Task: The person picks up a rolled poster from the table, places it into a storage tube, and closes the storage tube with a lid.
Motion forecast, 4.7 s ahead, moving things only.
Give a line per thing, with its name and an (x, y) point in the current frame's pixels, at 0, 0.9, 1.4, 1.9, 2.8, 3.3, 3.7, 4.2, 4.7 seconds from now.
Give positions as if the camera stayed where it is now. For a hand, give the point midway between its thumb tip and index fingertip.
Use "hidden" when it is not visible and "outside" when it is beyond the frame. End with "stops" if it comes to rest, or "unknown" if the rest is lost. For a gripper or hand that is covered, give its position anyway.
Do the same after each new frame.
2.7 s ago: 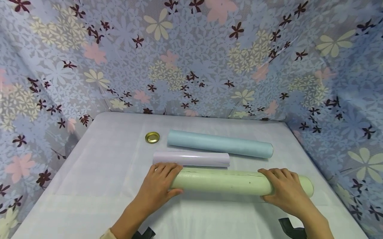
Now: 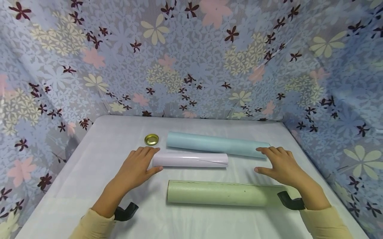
left hand: (166, 158) (173, 155) (176, 158) (173, 160) (175, 159) (174, 159) (173, 159) (178, 160) (183, 161)
right hand: (260, 159) (242, 146) (239, 147) (237, 149) (238, 149) (239, 149) (243, 148) (243, 148) (246, 146)

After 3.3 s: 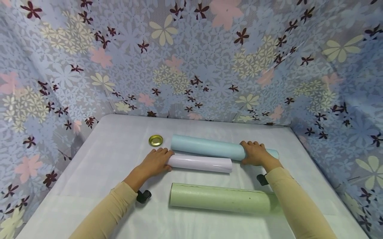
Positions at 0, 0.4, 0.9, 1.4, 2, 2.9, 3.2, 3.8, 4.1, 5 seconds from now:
light blue storage tube: (225, 150) (229, 150) (229, 150) (230, 149) (233, 145) (245, 141) (251, 140) (255, 140) stops
rolled pale lilac poster: (194, 163) (193, 162) (194, 163) (193, 164) (183, 158) (168, 149) (158, 145) (146, 139) (142, 139) (142, 139)
left hand: (178, 161) (177, 161) (182, 163) (187, 163) (176, 157) (155, 149) (144, 146) (132, 143) stops
right hand: (245, 153) (249, 152) (249, 153) (252, 151) (255, 146) (267, 143) (272, 143) (277, 143) (279, 144) (280, 145)

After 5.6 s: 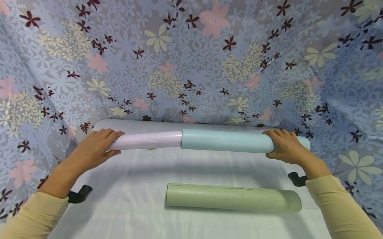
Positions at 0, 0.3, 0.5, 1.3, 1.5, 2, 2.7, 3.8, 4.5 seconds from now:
light blue storage tube: (245, 142) (243, 142) (241, 142) (239, 143) (240, 143) (237, 143) (236, 144) (232, 145) (228, 145)
rolled pale lilac poster: (142, 141) (145, 141) (147, 141) (156, 141) (157, 141) (162, 141) (166, 142) (163, 143) (161, 144)
left hand: (128, 144) (130, 144) (133, 143) (141, 143) (143, 143) (149, 142) (156, 143) (163, 144) (167, 145)
right hand: (268, 144) (266, 144) (265, 144) (262, 144) (262, 144) (260, 144) (260, 145) (256, 145) (253, 145)

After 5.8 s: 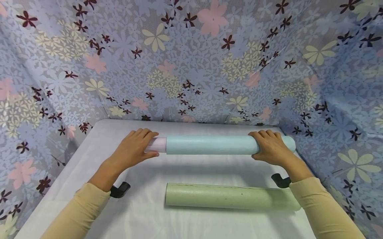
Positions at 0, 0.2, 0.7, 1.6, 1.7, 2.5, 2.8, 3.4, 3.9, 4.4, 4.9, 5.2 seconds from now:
left hand: (164, 144) (160, 143) (148, 142) (144, 143) (144, 143) (148, 143) (151, 143) (160, 143) (169, 143) (173, 143) stops

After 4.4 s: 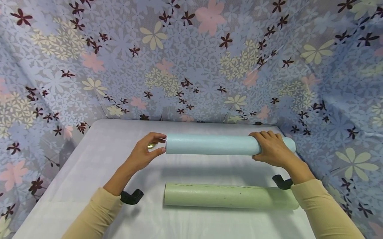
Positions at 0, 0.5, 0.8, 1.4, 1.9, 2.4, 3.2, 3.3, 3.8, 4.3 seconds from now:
left hand: (171, 143) (173, 144) (171, 142) (159, 135) (159, 133) (158, 136) (157, 140) stops

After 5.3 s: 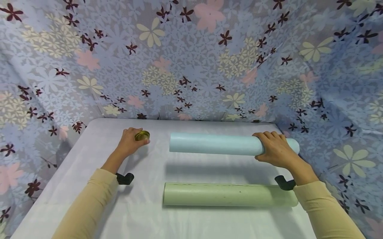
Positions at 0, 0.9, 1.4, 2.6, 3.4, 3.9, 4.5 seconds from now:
round gold lid: (142, 136) (143, 129) (145, 130) (159, 135) (164, 138) stops
left hand: (151, 134) (153, 127) (153, 128) (165, 134) (170, 137) stops

